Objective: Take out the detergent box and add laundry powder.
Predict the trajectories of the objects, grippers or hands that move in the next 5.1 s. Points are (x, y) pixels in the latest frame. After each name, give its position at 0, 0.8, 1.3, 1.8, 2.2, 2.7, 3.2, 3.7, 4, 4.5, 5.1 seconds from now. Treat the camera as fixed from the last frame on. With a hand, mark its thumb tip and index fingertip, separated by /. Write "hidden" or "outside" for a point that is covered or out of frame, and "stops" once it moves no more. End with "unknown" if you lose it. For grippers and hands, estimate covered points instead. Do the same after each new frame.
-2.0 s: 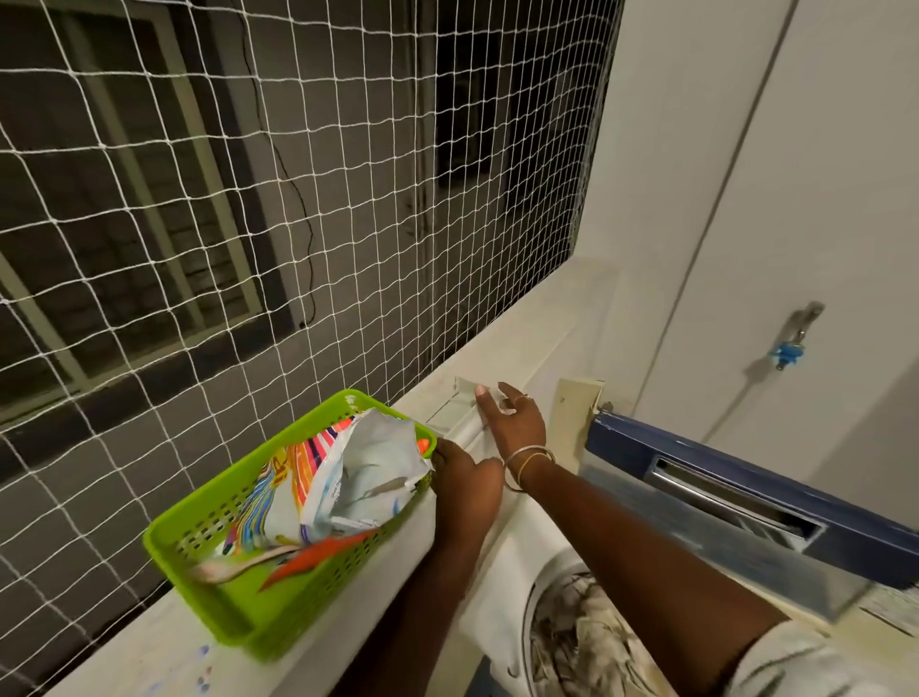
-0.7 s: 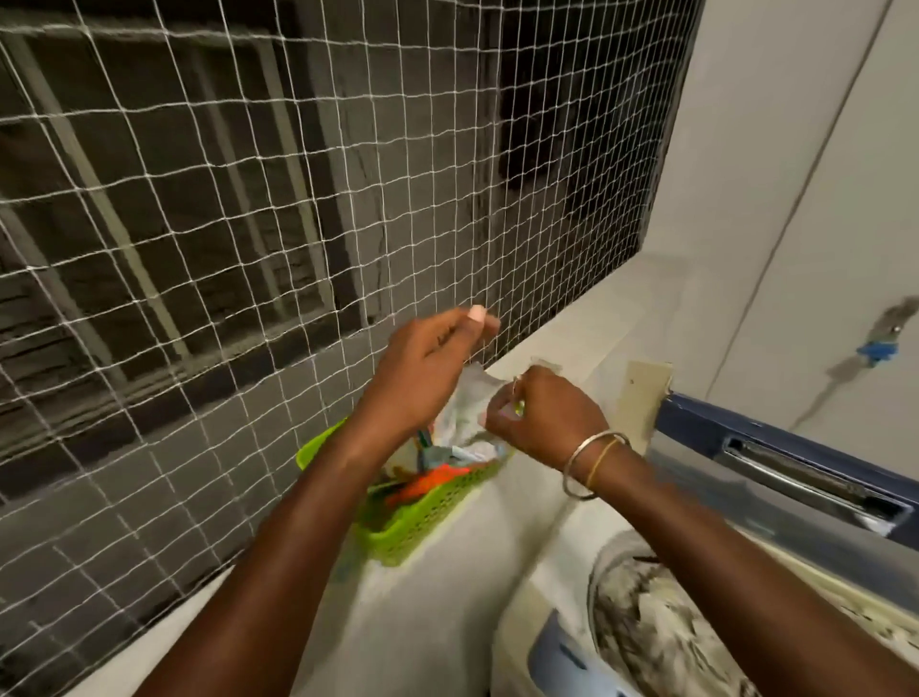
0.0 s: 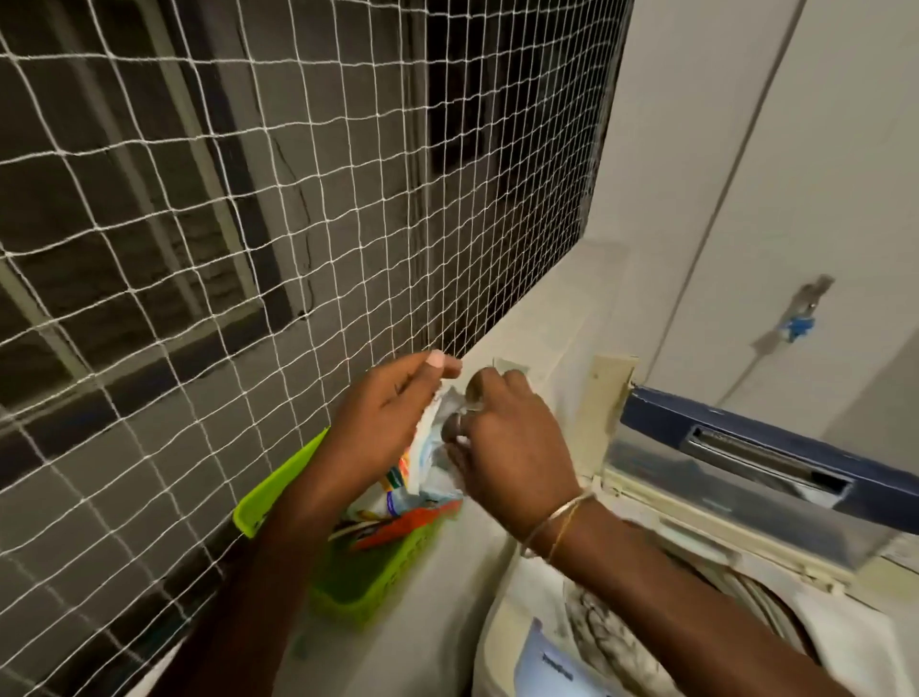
small metal spoon: hidden hidden (441, 455) (479, 432) (505, 405) (525, 362) (516, 387) (520, 385) stops
left hand: (437, 354)/(461, 365) (418, 359)/(449, 371) (415, 362)/(445, 374) (415, 357)/(447, 370) (407, 352)/(439, 363) (399, 351)/(427, 364) (394, 354)/(426, 359) (396, 349)/(427, 357) (407, 361)/(437, 365) (398, 361)/(437, 361) (403, 366)/(442, 373)
right hand: (454, 448)/(463, 444) (437, 438)/(444, 448) (461, 434)/(451, 435) (526, 401)/(518, 396) (559, 364)/(546, 361) (570, 328)/(559, 328) (548, 358)/(541, 359) stops

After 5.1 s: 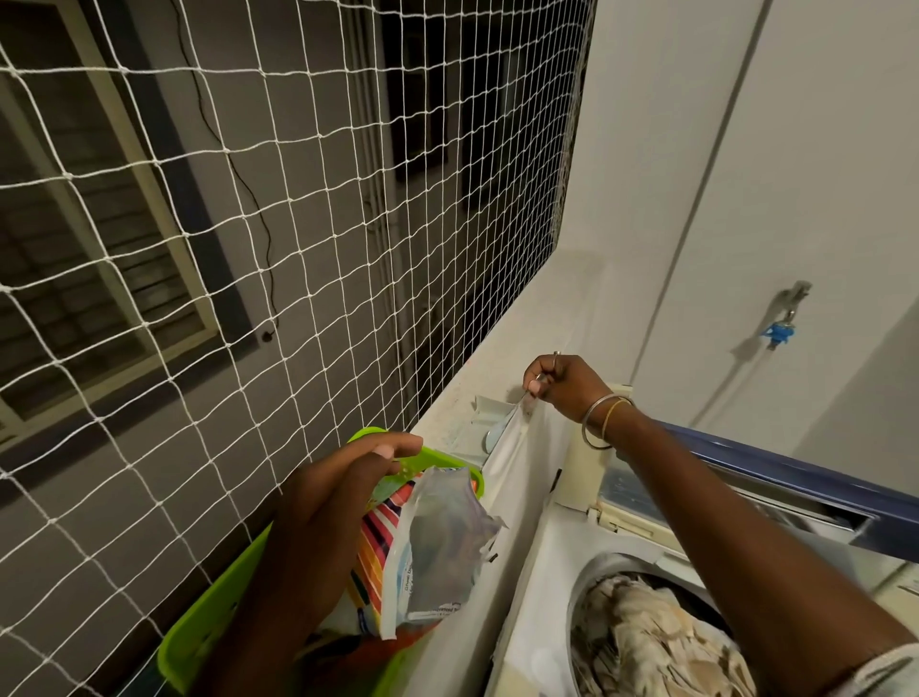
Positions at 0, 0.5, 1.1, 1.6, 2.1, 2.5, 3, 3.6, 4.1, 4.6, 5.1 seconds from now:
small metal spoon: (510, 417) (513, 414) (512, 412) (510, 412) (519, 388) (531, 431) hidden hidden (463, 517) (468, 502) (480, 478)
left hand: (370, 450)/(420, 452) (371, 451)/(416, 447) (365, 450)/(412, 444) (366, 449)/(418, 444) (375, 448)/(425, 445) (388, 447)/(435, 442) (397, 453)/(437, 446) (399, 459)/(439, 451) (396, 447)/(434, 444) (401, 436)/(442, 434) (402, 434)/(442, 430)
right hand: (536, 389)/(529, 391) (544, 383)/(536, 386) (546, 378)/(533, 384) (541, 379)/(528, 387) (558, 364)/(549, 363) (588, 401)/(579, 392) (457, 502)/(445, 496) (425, 530)/(424, 544) (481, 497)/(468, 490) (527, 450)/(515, 452) (542, 426)/(528, 425)

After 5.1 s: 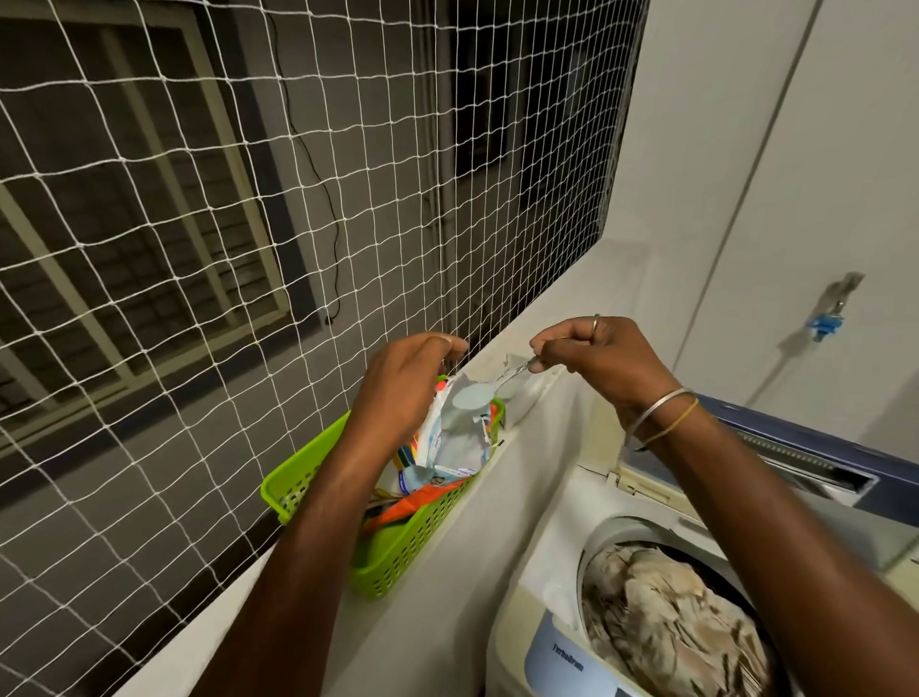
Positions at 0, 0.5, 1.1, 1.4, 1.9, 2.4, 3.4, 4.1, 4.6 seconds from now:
small metal spoon: (495, 385) (535, 348) (527, 370) (532, 369) (528, 371) (535, 363) (542, 347) (488, 399) hidden
left hand: (437, 339)/(468, 344) (422, 341)/(455, 346) (424, 354)/(452, 355) (426, 351)/(454, 351) (420, 347)/(455, 353) (421, 348)/(457, 354) (431, 351)/(465, 354) (434, 348)/(470, 353) (429, 355)/(464, 358)
right hand: (547, 348)/(535, 347) (575, 316)/(566, 316) (556, 352)/(546, 350) (553, 345)/(547, 346) (553, 347)/(546, 348) (560, 341)/(549, 341) (575, 323)/(566, 322) (522, 379)/(514, 375) (449, 430)/(447, 429)

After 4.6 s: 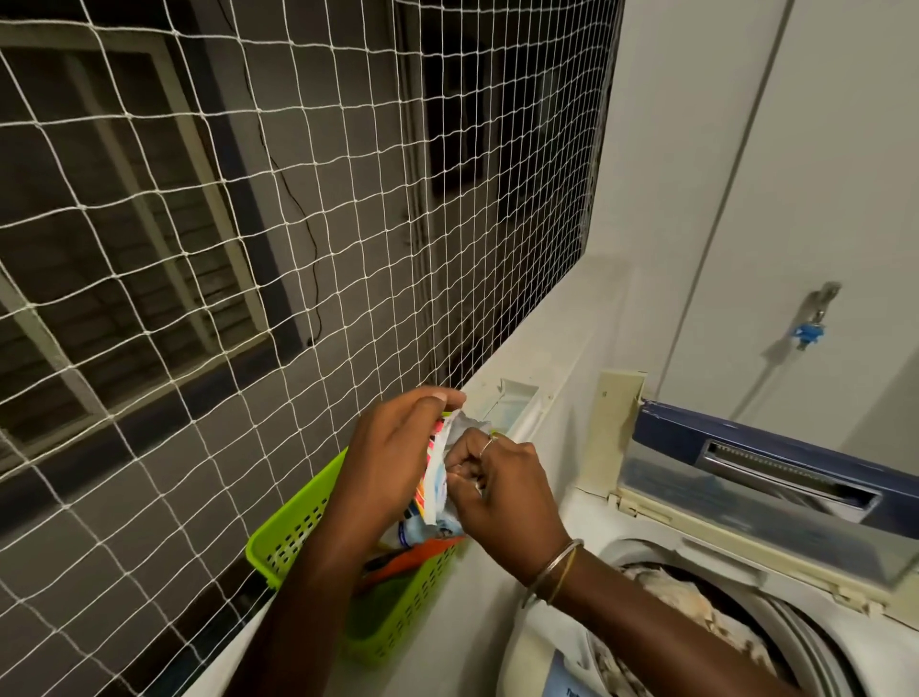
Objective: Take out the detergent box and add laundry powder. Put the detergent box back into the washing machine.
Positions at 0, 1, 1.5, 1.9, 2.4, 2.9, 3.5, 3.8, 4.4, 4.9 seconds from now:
white detergent drawer box: (507, 411) (507, 411) (507, 411) (520, 408) (536, 405) (551, 402) (637, 448) (720, 508) (754, 552) (735, 580)
colorful striped laundry powder bag: (429, 489) (432, 492) (444, 511) (397, 487) (397, 487) (397, 487) (397, 487) (397, 487) (397, 487) hidden
left hand: (430, 398)/(467, 398) (451, 398)/(484, 399) (499, 381)/(509, 373) (577, 346)/(578, 348) (532, 370)/(492, 372) (527, 389)/(486, 409) (606, 436)/(584, 411) (662, 478)/(667, 461) (703, 526)/(714, 522) (694, 572)/(703, 558)
right hand: (453, 475)/(451, 476) (454, 492)/(460, 493) (499, 449)/(487, 445) (567, 402)/(546, 399) (538, 374)/(539, 367) (558, 396)/(557, 394) (685, 459)/(691, 466) (774, 524)/(771, 529) (804, 571)/(793, 555) (781, 605)/(771, 582)

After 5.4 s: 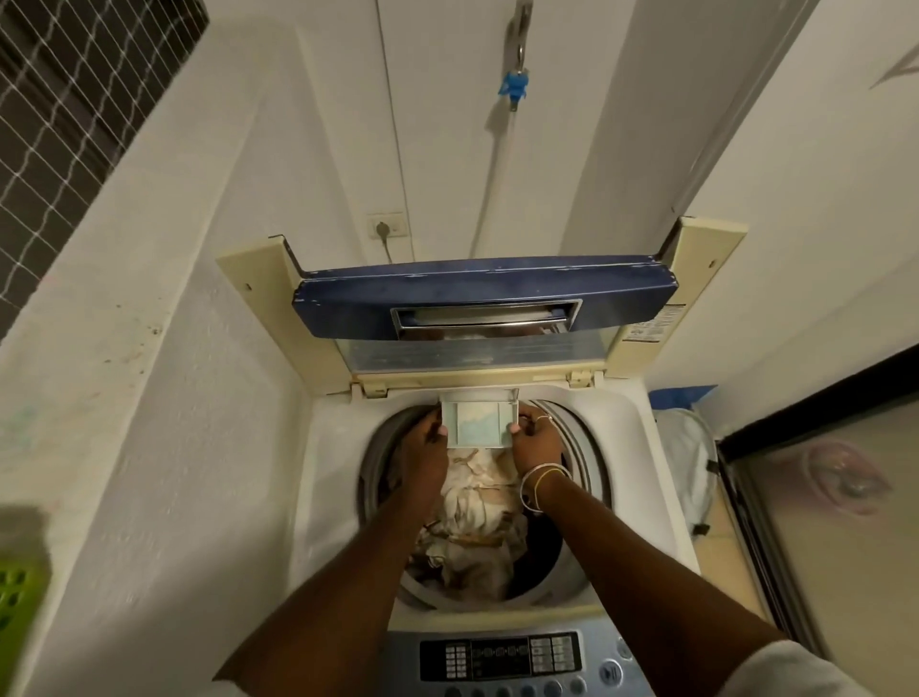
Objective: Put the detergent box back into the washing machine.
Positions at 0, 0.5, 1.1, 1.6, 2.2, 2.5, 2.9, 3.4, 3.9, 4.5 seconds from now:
left hand: (443, 428)/(444, 411) (442, 422)/(443, 409) (440, 417)/(444, 408) stops
right hand: (518, 432)/(509, 413) (513, 422)/(511, 416) (514, 412)/(509, 405) stops

